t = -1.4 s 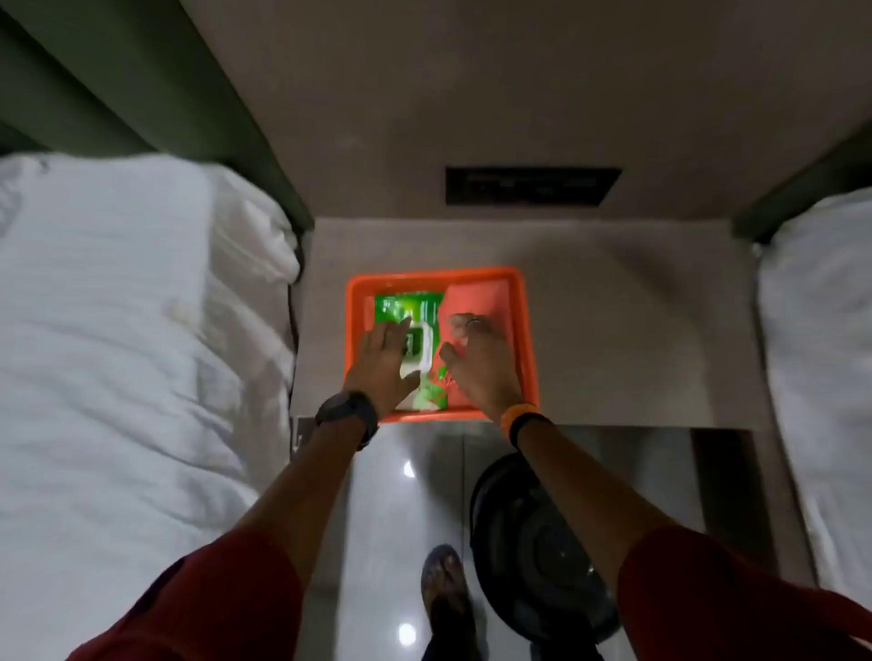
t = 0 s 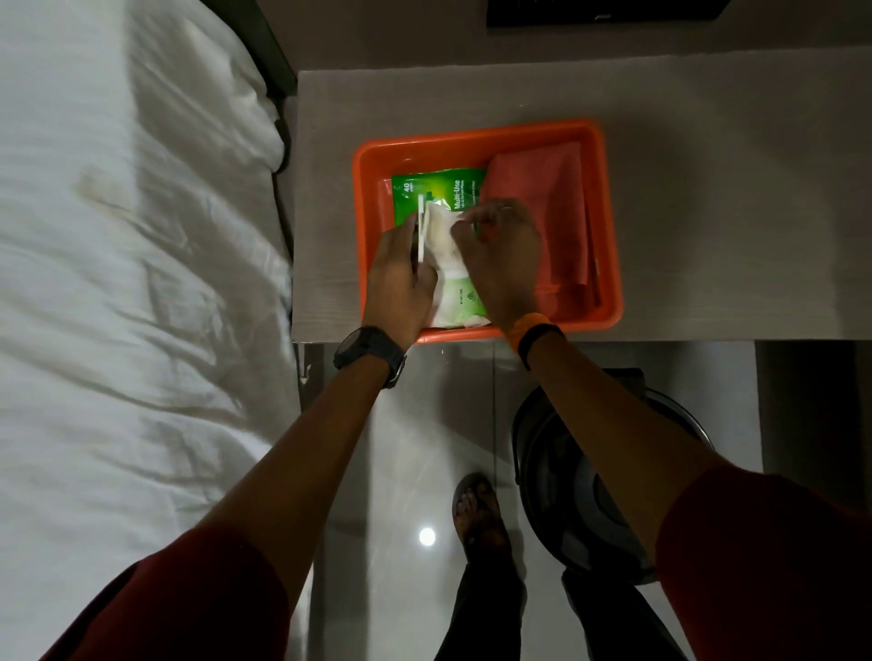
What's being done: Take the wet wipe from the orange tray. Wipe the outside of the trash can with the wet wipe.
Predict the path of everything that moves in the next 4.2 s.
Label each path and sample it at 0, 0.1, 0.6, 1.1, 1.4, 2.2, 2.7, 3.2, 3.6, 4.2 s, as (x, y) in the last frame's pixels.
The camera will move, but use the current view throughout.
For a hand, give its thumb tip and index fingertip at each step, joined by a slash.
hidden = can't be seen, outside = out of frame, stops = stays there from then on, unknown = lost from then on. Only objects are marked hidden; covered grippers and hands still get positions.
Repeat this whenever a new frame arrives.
white wet wipe: (444, 234) (451, 234) (608, 306) (724, 421) (815, 487) (658, 512) (607, 471) (641, 477) (672, 455) (666, 455)
black pedal trash can: (599, 484) (599, 484) (599, 484) (599, 484) (610, 478) (579, 489) (561, 489) (578, 509) (598, 513) (590, 505)
green wet wipe pack with flip lid: (440, 248) (443, 248) (440, 245) (409, 248) stops
left hand: (421, 259)/(414, 219) (422, 262)/(415, 220) (467, 290)/(458, 245) (656, 377)/(667, 340) (712, 515)/(724, 456) (613, 559)/(635, 516) (578, 552)/(599, 528) (614, 560)/(631, 544) (636, 514)/(648, 497) (632, 444)/(627, 430)
right hand: (462, 231)/(465, 232) (484, 229)/(482, 237) (663, 290)/(641, 287) (762, 416)/(747, 400) (836, 486)/(849, 486) (645, 552)/(627, 503) (603, 496)/(582, 461) (636, 494)/(610, 464) (668, 468)/(652, 442) (680, 483)/(647, 456)

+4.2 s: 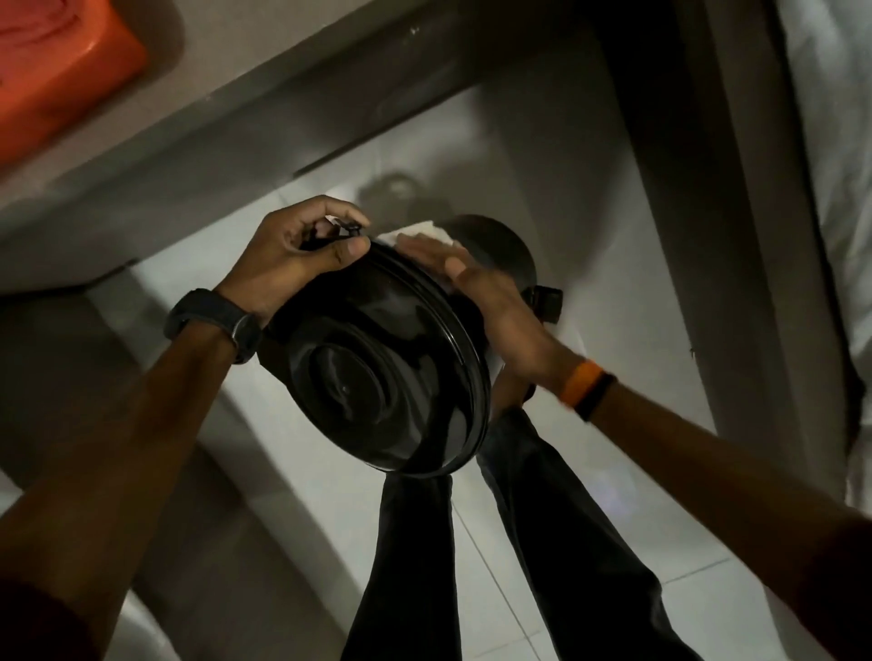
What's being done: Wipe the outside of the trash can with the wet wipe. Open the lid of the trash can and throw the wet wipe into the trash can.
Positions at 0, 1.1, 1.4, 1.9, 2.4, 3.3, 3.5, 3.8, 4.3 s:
white wet wipe: (420, 237) (516, 249) (510, 244) (435, 311) (425, 276) (496, 321) (508, 329) (498, 382) (502, 430)
black pedal trash can: (406, 341) (414, 334) (420, 324) (404, 335) (391, 322) (385, 288) (356, 311) (366, 305) (314, 347)
left hand: (367, 244)/(366, 228) (386, 241)/(360, 276) (317, 186)/(330, 217) (390, 270)/(365, 310) (346, 191)/(323, 239) (474, 394)/(478, 321) (432, 445)/(443, 341) (396, 429)/(444, 362) (216, 270)/(106, 143)
right hand: (445, 266)/(403, 250) (489, 276)/(485, 245) (499, 278)/(499, 239) (442, 369)/(414, 320) (444, 332)/(407, 298) (499, 351)/(491, 339) (504, 342)/(491, 321) (505, 370)/(489, 349) (511, 406)/(495, 405)

